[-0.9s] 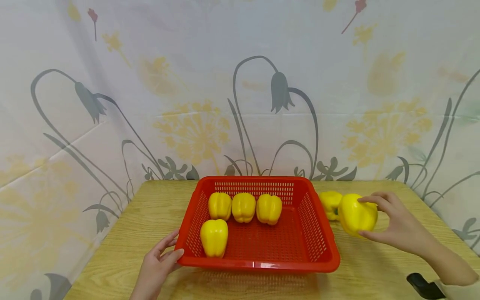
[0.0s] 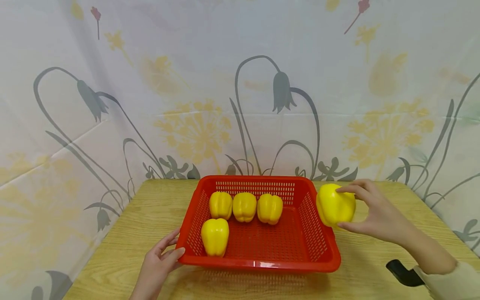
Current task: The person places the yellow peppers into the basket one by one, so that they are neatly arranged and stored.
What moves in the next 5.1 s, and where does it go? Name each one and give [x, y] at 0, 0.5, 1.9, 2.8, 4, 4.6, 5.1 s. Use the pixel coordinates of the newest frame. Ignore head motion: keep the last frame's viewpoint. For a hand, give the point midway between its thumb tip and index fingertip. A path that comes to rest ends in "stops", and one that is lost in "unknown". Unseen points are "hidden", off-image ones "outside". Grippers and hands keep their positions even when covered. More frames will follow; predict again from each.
yellow bell pepper: [335, 205] [315, 202] [262, 205] [247, 231] [242, 236] stops
right hand: [339, 209] [318, 207] [264, 207] [248, 231] [247, 233] [253, 214] [264, 206]

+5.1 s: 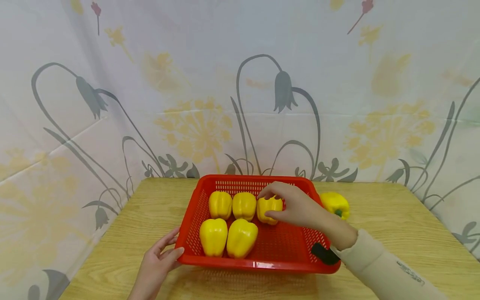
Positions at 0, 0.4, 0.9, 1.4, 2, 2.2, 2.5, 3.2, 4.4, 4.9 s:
yellow bell pepper: [335, 204] [335, 204] [335, 204] [335, 204] [335, 204] [335, 204] [335, 206] [339, 207] [345, 224] [347, 222]
right hand: [264, 207] [283, 203] [304, 200] [323, 203] [335, 207] [337, 207] [337, 206] [341, 209] [343, 223] [344, 221]

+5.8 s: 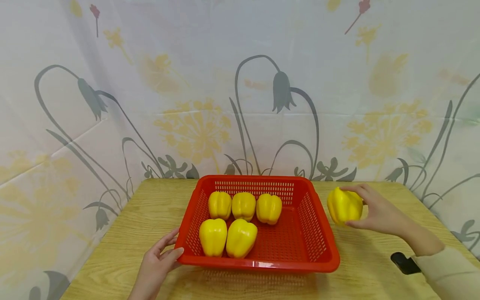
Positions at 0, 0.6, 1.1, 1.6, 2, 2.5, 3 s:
yellow bell pepper: [344, 205] [336, 197] [319, 198] [297, 200] [280, 203] [272, 218] [270, 240]
right hand: [343, 206] [335, 199] [318, 199] [296, 200] [278, 204] [271, 217] [270, 233]

